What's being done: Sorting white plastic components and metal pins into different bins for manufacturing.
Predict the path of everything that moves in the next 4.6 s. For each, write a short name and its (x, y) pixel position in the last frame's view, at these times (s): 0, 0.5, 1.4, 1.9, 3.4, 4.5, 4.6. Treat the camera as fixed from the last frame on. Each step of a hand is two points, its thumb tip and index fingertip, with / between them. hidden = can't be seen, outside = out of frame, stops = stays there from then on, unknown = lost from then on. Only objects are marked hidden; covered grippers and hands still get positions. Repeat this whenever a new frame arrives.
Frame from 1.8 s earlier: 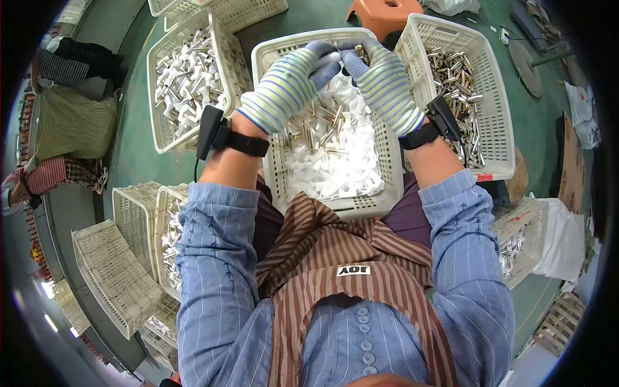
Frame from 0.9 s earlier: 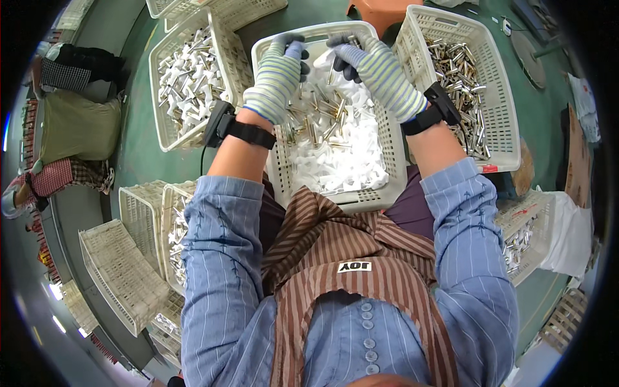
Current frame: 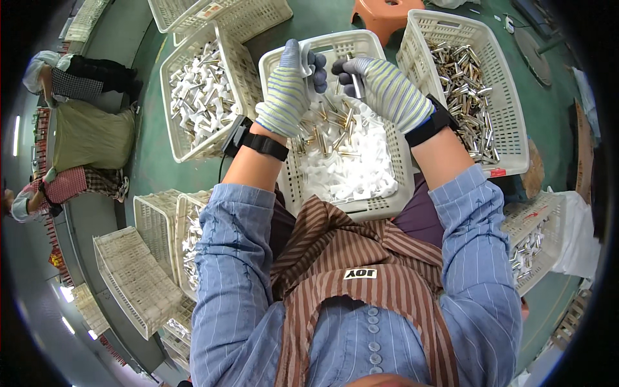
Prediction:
white plastic component: (306, 60) (300, 63) (313, 80) (308, 87) (312, 76) stops
metal pin: (356, 84) (321, 62) (314, 92) (308, 101) hidden (316, 104) (316, 104)
left hand: (294, 38)/(314, 57) (287, 40)/(306, 62) (302, 72)/(313, 90) (300, 76)/(312, 98) (297, 67)/(314, 79) (286, 59)/(313, 73) (288, 59)/(315, 74)
right hand: (345, 58)/(333, 68) (327, 76)/(324, 64) (317, 102)/(321, 98) (316, 106)/(316, 96) (312, 90)/(311, 90) (313, 91)/(310, 111) (312, 90)/(310, 113)

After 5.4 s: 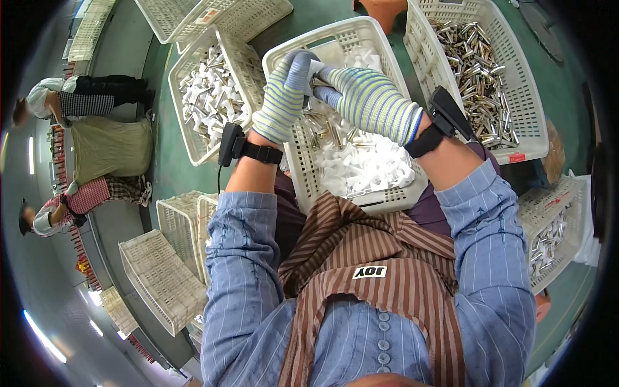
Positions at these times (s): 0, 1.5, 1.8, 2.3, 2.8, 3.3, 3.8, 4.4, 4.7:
white plastic component: hidden (223, 101) (248, 92) (314, 60) (307, 39) (310, 49) (323, 66) (274, 58) hidden
metal pin: hidden hidden hidden (332, 56) (336, 27) (318, 51) (333, 86) (296, 52) hidden
left hand: (302, 53)/(321, 63) (193, 102)/(210, 95) (213, 70)/(238, 67) (278, 45)/(304, 39) (290, 22)/(316, 35) (290, 27)/(326, 36) (305, 54)/(331, 76) (248, 68)/(264, 78) (182, 97)/(203, 87)
right hand: (321, 91)/(320, 79) (358, 136)/(362, 133) (355, 143)/(358, 138) (321, 66)/(326, 56) (336, 46)/(332, 37) (325, 64)/(324, 51) (320, 73)/(332, 95) (342, 81)/(343, 91) (361, 131)/(352, 125)

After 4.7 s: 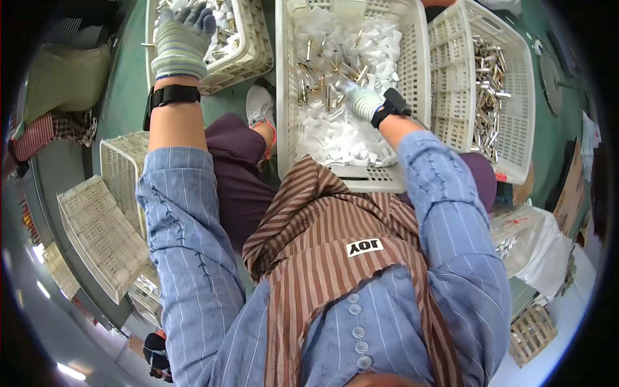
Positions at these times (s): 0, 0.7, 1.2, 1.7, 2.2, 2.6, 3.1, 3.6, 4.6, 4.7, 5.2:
white plastic component: hidden (340, 97) (361, 50) hidden hidden hidden (373, 29) outside (359, 26) (355, 29) hidden
metal pin: hidden hidden (398, 31) (352, 53) hidden hidden hidden hidden hidden hidden hidden
metal pin: hidden hidden hidden hidden hidden (336, 82) (411, 18) (373, 11) (369, 50) (365, 54) hidden
left hand: (155, 18)/(185, 10) outside (381, 31)/(383, 36) outside outside outside (379, 6)/(382, 12) outside (351, 20)/(360, 27) (349, 23)/(358, 30) (167, 15)/(188, 8)
right hand: (343, 98)/(334, 89) (350, 116)/(347, 113) (385, 37)/(371, 41) (348, 40)/(342, 45) (347, 124)/(352, 118) (342, 83)/(352, 96) (393, 15)/(381, 41) (383, 28)/(376, 13) (360, 37)/(370, 67) (358, 35)/(361, 66) (353, 111)/(349, 102)

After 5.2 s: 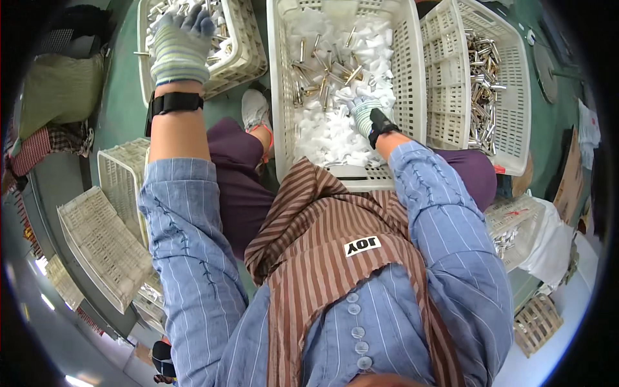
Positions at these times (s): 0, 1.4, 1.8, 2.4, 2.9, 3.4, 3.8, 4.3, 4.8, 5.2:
white plastic component: hidden (408, 12) (404, 6) outside (374, 1) (379, 18) (372, 8) (372, 26) (348, 28) (349, 22)
metal pin: hidden (375, 9) (386, 35) (376, 12) (374, 18) (387, 40) (380, 22) (378, 48) (382, 18) (378, 34)
left hand: (165, 13)/(186, 6) (377, 17)/(373, 21) (393, 6)/outside outside outside outside/(382, 13) outside/(373, 0) (367, 9)/(376, 19) (344, 8)/(357, 26) outside/(358, 21)
right hand: (356, 110)/(352, 100) (389, 13)/(373, 10) (391, 13)/(372, 20) (379, 28)/(373, 17) (381, 31)/(379, 24) (392, 23)/(380, 50) (389, 27)/(381, 19) (385, 27)/(371, 47) (379, 28)/(370, 39) (388, 24)/(371, 38)

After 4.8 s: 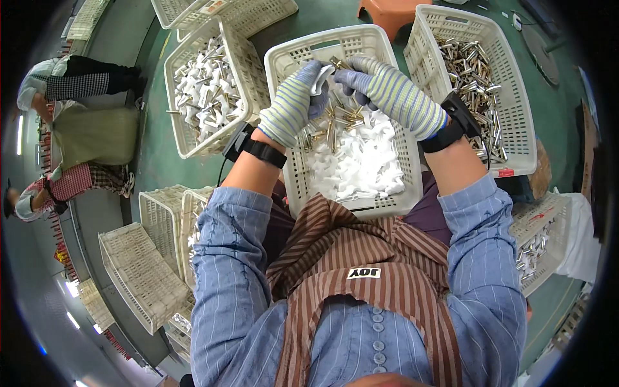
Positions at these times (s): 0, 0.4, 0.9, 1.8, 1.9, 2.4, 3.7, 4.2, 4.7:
white plastic component: (322, 79) (321, 74) (281, 66) (247, 63) (248, 60) (259, 51) (246, 65) (274, 55) (273, 31)
metal pin: (340, 65) (340, 79) (349, 84) (353, 78) (372, 70) (511, 192) hidden hidden hidden
metal pin: hidden hidden hidden hidden hidden hidden hidden (356, 137) (337, 46)
left hand: (315, 64)/(329, 76) (313, 57)/(329, 71) (269, 53)/(287, 57) (236, 50)/(259, 49) (239, 46)/(261, 47) (268, 35)/(283, 37) (243, 62)/(257, 61) (253, 43)/(282, 52) (271, 23)/(282, 33)
right hand: (337, 75)/(338, 84) (344, 69)/(336, 84) (343, 71)/(340, 85) (356, 87)/(353, 84) (378, 74)/(377, 78) (514, 191)/(511, 189) (362, 120)/(363, 113) (363, 141)/(365, 138) (345, 56)/(341, 59)

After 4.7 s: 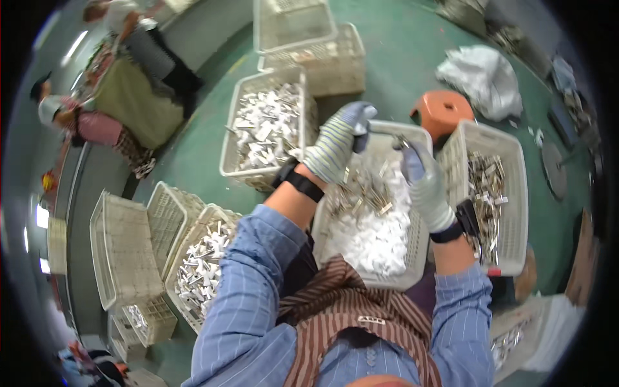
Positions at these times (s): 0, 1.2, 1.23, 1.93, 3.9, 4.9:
white plastic component: (368, 114) (378, 164) (377, 165) (361, 160) hidden hidden
metal pin: (403, 143) hidden hidden (372, 166) hidden hidden
left hand: (370, 108)/(372, 118) (372, 150)/(377, 157) (373, 151)/(378, 156) (358, 142)/(371, 155) (270, 106)/(283, 104) (383, 179)/(386, 169)
right hand: (407, 153)/(401, 154) (375, 178)/(375, 179) (373, 179)/(374, 178) (389, 161)/(382, 157) (367, 236)/(371, 225) (390, 172)/(382, 173)

